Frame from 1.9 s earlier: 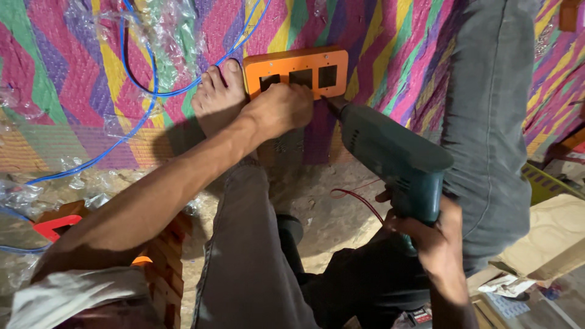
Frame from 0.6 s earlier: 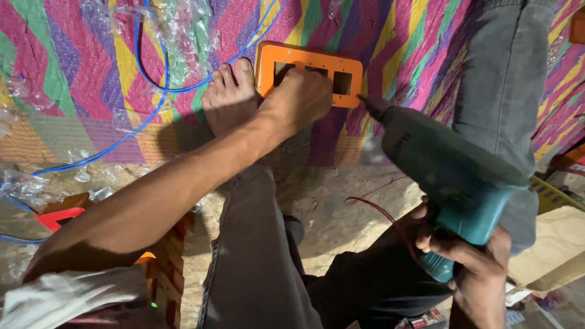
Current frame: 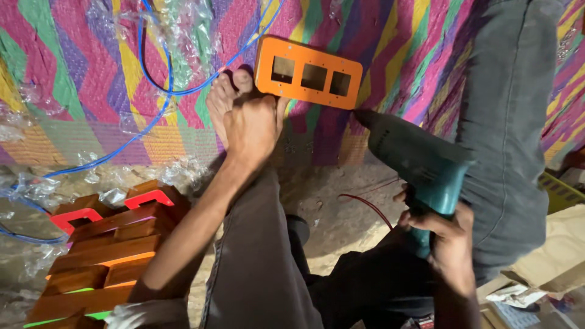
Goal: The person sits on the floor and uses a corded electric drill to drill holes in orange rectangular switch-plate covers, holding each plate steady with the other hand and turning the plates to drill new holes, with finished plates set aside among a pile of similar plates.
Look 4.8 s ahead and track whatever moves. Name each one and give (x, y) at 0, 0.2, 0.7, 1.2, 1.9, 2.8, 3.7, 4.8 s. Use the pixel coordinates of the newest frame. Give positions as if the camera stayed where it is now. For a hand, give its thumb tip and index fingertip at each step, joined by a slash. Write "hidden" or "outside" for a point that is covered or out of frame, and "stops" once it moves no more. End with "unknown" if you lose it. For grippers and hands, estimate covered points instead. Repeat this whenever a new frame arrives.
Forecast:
teal electric drill: (420, 164) (411, 162) (409, 160) (437, 162) (445, 146) (444, 144) (443, 144) (465, 126)
orange three-slot switch plate: (310, 75) (311, 70) (310, 55) (315, 52) (316, 52) (318, 50) stops
rectangular wooden box: (308, 73) (309, 69) (306, 55) (312, 51) (314, 51) (316, 49) stops
left hand: (287, 100)/(272, 108) (301, 103)/(299, 96) (299, 66)/(292, 73) (323, 63)/(332, 57) (324, 64)/(331, 58) (326, 64)/(333, 58) stops
right hand: (421, 220)/(409, 191) (413, 216)/(401, 189) (411, 214)/(399, 189) (432, 229)/(419, 199) (438, 216)/(427, 178) (438, 213)/(428, 179) (438, 216)/(429, 179) (476, 193)/(456, 160)

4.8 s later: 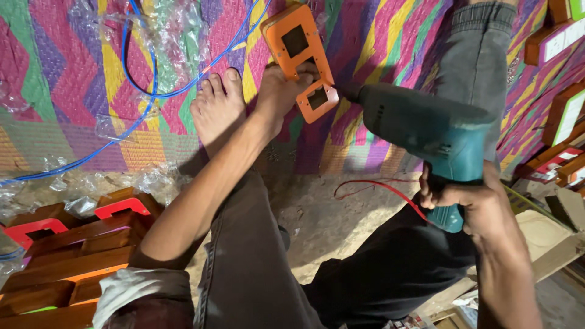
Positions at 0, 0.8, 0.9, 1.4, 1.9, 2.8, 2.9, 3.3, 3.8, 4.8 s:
teal electric drill: (434, 137) (432, 136) (432, 138) (424, 146) (402, 147) (431, 153) (433, 156) (433, 158) (432, 156) (436, 159)
orange three-slot switch plate: (303, 64) (313, 68) (314, 68) (311, 68) (320, 72) (319, 95) (320, 95) (322, 97) (323, 98) (328, 93)
rectangular wooden box: (300, 61) (305, 67) (306, 67) (309, 68) (317, 72) (314, 91) (316, 91) (315, 92) (317, 94) (326, 95)
left hand: (310, 78)/(317, 73) (314, 55)/(323, 66) (315, 57)/(322, 70) (308, 56)/(320, 69) (331, 73)/(323, 79) (328, 110)/(318, 93) (332, 113)/(320, 94) (336, 114)/(310, 107) (331, 119)/(318, 105) (335, 116)/(329, 105)
right hand: (446, 198)/(427, 169) (446, 200)/(425, 163) (446, 201)/(425, 163) (435, 208)/(423, 187) (407, 200)/(396, 180) (432, 213)/(419, 175) (432, 216)/(419, 178) (433, 221)/(418, 181) (432, 217)/(420, 179) (428, 223)/(421, 185)

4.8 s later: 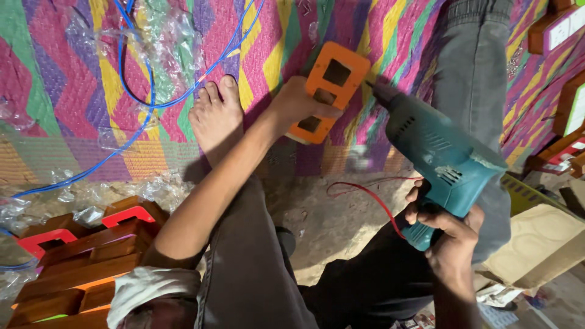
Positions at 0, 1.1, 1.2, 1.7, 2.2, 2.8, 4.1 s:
teal electric drill: (439, 155) (405, 147) (404, 148) (409, 147) stops
orange three-slot switch plate: (327, 93) (303, 40) (301, 34) (295, 30) (318, 28) (297, 30) (295, 23)
left hand: (335, 117)/(328, 105) (337, 66)/(299, 3) (334, 53)/outside (302, 54)/outside (323, 58)/(301, 3) (298, 50)/outside (308, 50)/outside
right hand: (432, 221)/(424, 183) (402, 199)/(395, 178) (398, 199)/(392, 180) (405, 198)/(397, 177) (407, 197)/(398, 177) (403, 196)/(395, 177) (407, 196)/(399, 174)

